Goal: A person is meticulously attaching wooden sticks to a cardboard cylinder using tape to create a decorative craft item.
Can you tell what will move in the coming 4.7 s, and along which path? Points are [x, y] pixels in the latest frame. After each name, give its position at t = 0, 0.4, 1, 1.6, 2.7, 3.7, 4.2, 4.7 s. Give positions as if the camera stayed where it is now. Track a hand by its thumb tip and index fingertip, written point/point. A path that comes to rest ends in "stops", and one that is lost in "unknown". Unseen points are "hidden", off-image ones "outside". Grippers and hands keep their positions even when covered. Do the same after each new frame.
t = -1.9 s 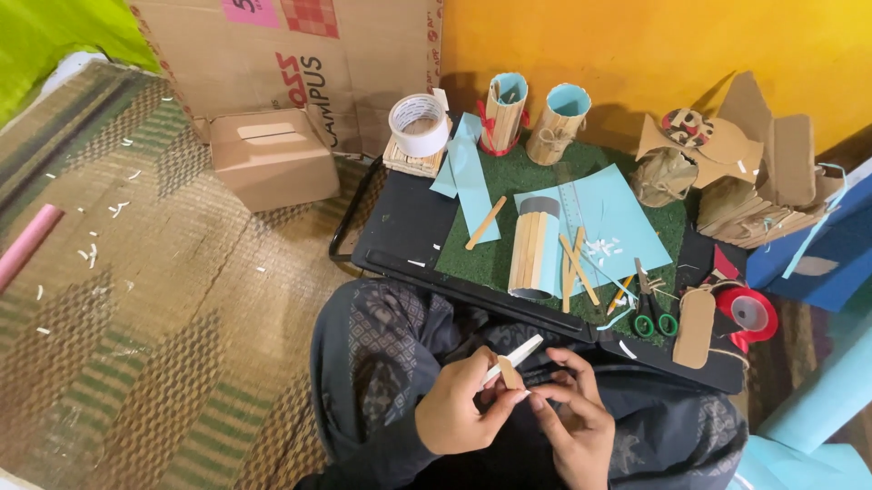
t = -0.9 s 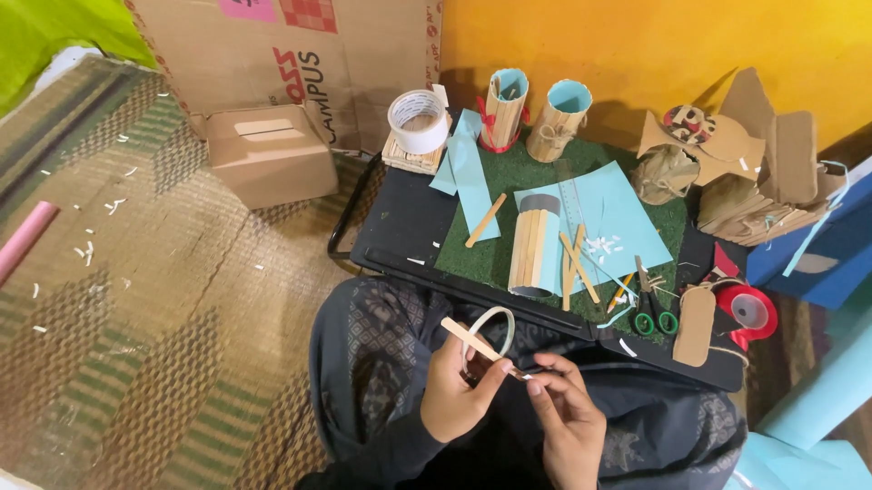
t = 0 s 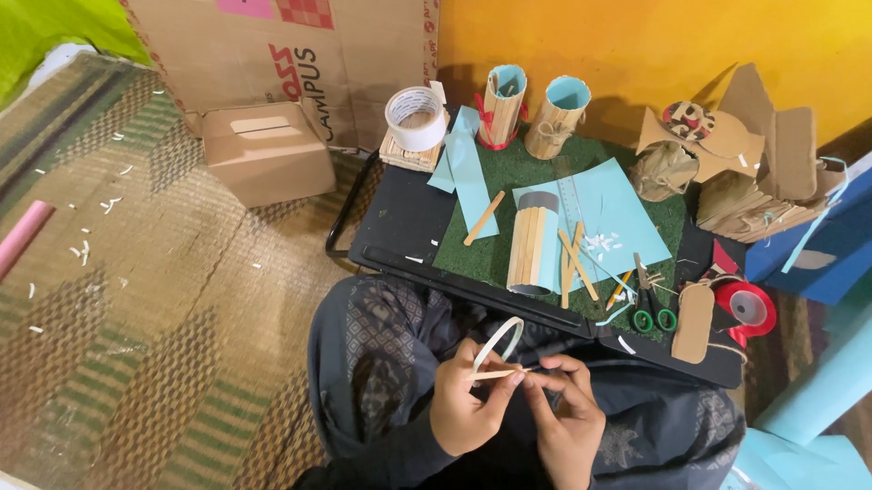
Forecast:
thin white tape roll: [499, 348] [500, 355] [483, 335] [490, 328] [493, 349] [507, 358] [465, 303] [452, 254]
wooden craft stick: [496, 374] [485, 376] [506, 326] [577, 320] [577, 320] [577, 320] [577, 320] [581, 312]
left hand: [517, 377]/[505, 371] [518, 379]/[500, 375] [512, 365]/[493, 341] [498, 356]/[505, 360] [526, 392]/[531, 367] [516, 380]/[507, 387] [454, 316]/[460, 323] [463, 275]/[461, 268]
right hand: [525, 387]/[524, 381] [526, 385]/[542, 380] [541, 379]/[540, 365] [589, 356]/[592, 355] [522, 390]/[528, 374] [523, 383]/[527, 381] [591, 384]/[600, 394] [577, 334]/[611, 297]

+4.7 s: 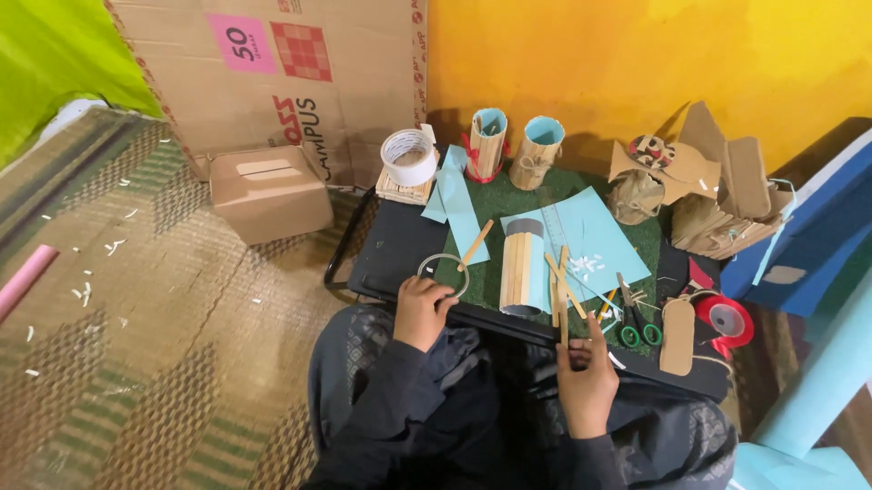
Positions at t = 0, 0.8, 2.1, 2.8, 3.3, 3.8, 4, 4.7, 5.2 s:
wooden craft stick: [564, 329] [529, 372] [558, 371] [548, 373] [529, 358] [523, 353] [530, 361] [523, 379] [519, 378]
left hand: [454, 298]/[451, 292] [504, 358]/[506, 352] [526, 387]/[531, 378] [524, 387]/[520, 376] [514, 381]/[510, 370] [503, 373]/[500, 365] [501, 370]/[497, 361] [518, 378]/[516, 377] [512, 378]/[512, 375]
right hand: [563, 352]/[593, 315] [553, 399]/[561, 367] [537, 396]/[538, 389] [536, 406]/[530, 394] [530, 419]/[518, 386] [520, 413]/[527, 363] [538, 397]/[565, 360] [529, 395]/[542, 367] [523, 393]/[541, 358]

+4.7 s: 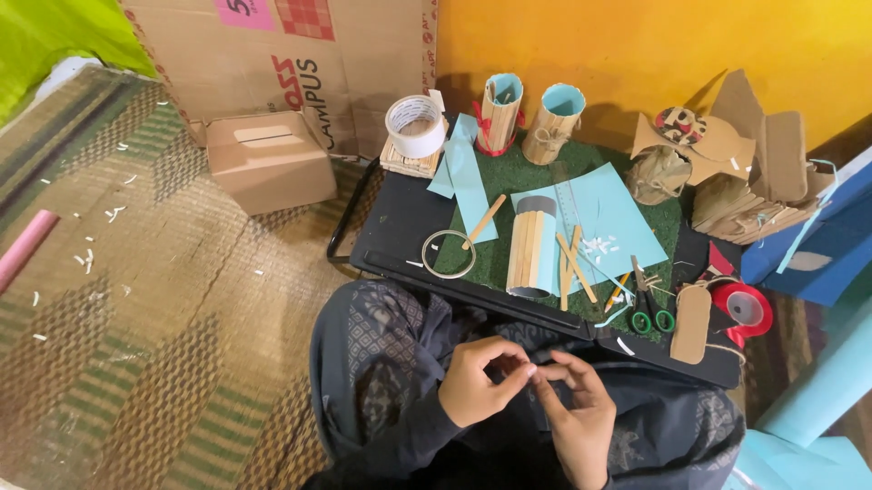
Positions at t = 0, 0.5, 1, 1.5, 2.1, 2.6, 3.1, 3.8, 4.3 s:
wooden craft stick: [531, 367] [526, 366] [550, 328] [567, 310] [571, 308] [573, 302] [566, 310] stops
wooden craft stick: [484, 222] [484, 222] [484, 222] [484, 222] [493, 198] [519, 204] [580, 327] [561, 336] [561, 341]
left hand: [526, 368]/[524, 366] [519, 366]/[519, 363] [486, 327]/[494, 320] [469, 291]/[472, 284] [473, 217]/[471, 215] [498, 229]/[501, 228] [545, 338]/[546, 338] [531, 348]/[533, 348] [527, 355]/[531, 356]
right hand: [536, 382]/[551, 354] [530, 380]/[550, 344] [558, 366]/[572, 334] [568, 317]/[583, 293] [577, 340]/[588, 321] [571, 340]/[579, 326] [595, 336]/[640, 306] [600, 343]/[637, 309] [603, 344]/[631, 320]

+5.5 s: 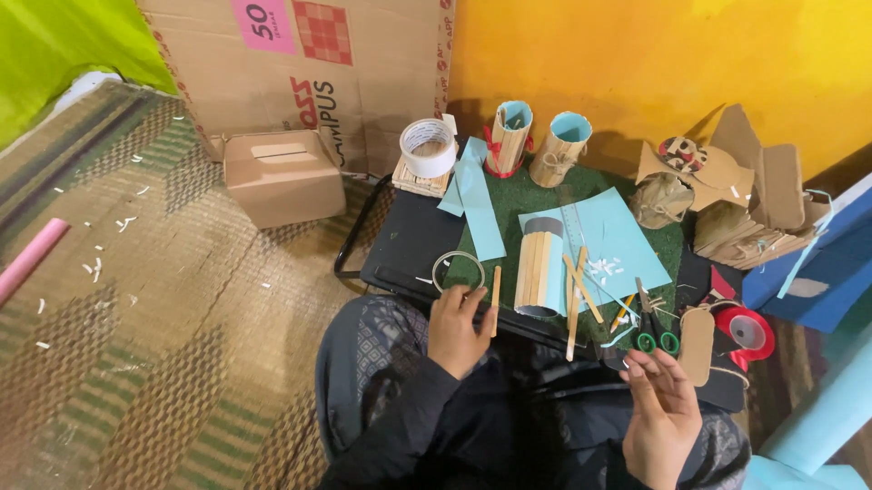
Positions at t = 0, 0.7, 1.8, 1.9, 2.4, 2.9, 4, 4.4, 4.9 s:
thin white tape roll: [458, 274] [483, 314] [502, 363] [500, 364] [506, 378] [500, 369] [420, 282] [447, 276] [449, 273]
left hand: [489, 311]/[483, 291] [498, 352]/[493, 306] [514, 408]/[525, 362] [513, 407]/[523, 359] [518, 405]/[510, 396] [508, 391]/[508, 389] [431, 301]/[433, 292] [463, 291]/[452, 267] [494, 331]/[500, 328]
right hand: [640, 376]/[657, 353] [556, 392]/[582, 345] [525, 402]/[534, 373] [523, 403]/[533, 371] [529, 400]/[535, 373] [515, 411]/[534, 363] [584, 403]/[627, 395] [568, 398]/[608, 377] [547, 392]/[577, 371]

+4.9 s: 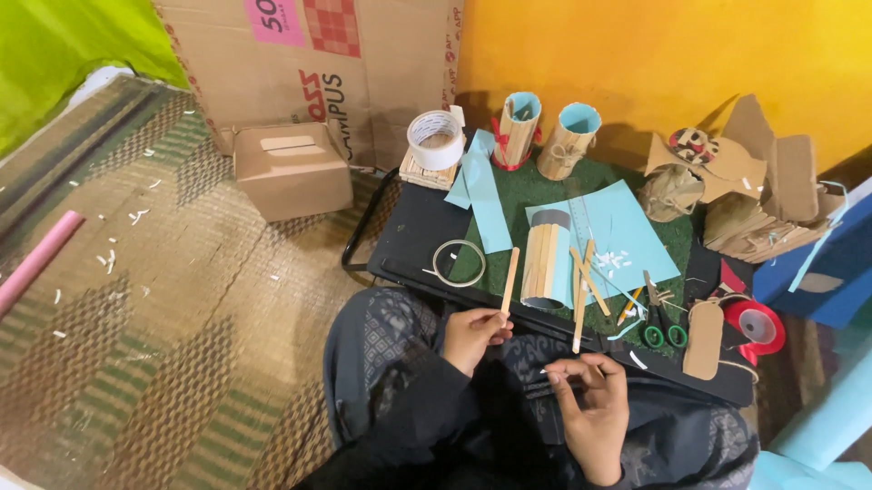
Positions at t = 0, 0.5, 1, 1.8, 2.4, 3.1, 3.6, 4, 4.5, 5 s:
thin white tape roll: [458, 263] [458, 263] [458, 263] [458, 263] [458, 263] [458, 263] [458, 263] [483, 296] [524, 347] [517, 351]
wooden craft stick: [510, 282] [543, 336] [551, 348] [537, 327] [565, 351] [494, 306] [500, 291] stops
left hand: [500, 322]/[506, 319] [521, 372]/[524, 374] [519, 375]/[521, 386] [509, 372]/[509, 371] [528, 398]/[531, 391] [485, 344]/[483, 331] [454, 301]/[460, 281] [488, 323]/[487, 321] [528, 389]/[529, 380] [530, 393]/[530, 387]
right hand: [552, 380]/[583, 360] [538, 387]/[564, 363] [531, 387]/[560, 370] [541, 396]/[563, 353] [539, 396]/[586, 345] [563, 376]/[568, 343] [560, 379]/[564, 347] [558, 382]/[568, 361] [539, 390]/[561, 375] [538, 394]/[557, 371]

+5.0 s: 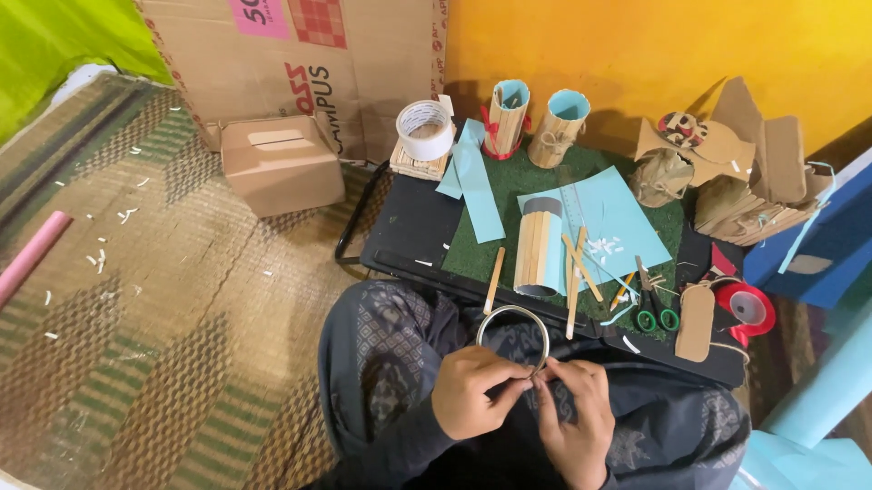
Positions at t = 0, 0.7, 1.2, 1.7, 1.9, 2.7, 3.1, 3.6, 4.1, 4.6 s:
thin white tape roll: [512, 340] [510, 341] [505, 341] [502, 369] [505, 355] [412, 257] [442, 250] stops
wooden craft stick: [493, 280] [493, 280] [493, 280] [493, 280] [493, 280] [493, 280] [493, 280] [498, 262] [539, 339] [557, 368]
left hand: [526, 382]/[526, 376] [526, 382]/[524, 376] [520, 379]/[518, 373] [513, 374]/[511, 374] [514, 373]/[507, 378] [432, 269]/[432, 266] [463, 259]/[459, 262] [487, 275]/[487, 275] [537, 359]/[530, 353] [558, 385]/[554, 374]
right hand: [534, 383]/[552, 359] [536, 383]/[559, 351] [530, 381]/[553, 360] [526, 381]/[536, 362] [525, 382]/[533, 364] [563, 382]/[585, 372] [576, 382]/[602, 374] [562, 383]/[587, 374] [560, 391]/[590, 373] [567, 396]/[597, 377]

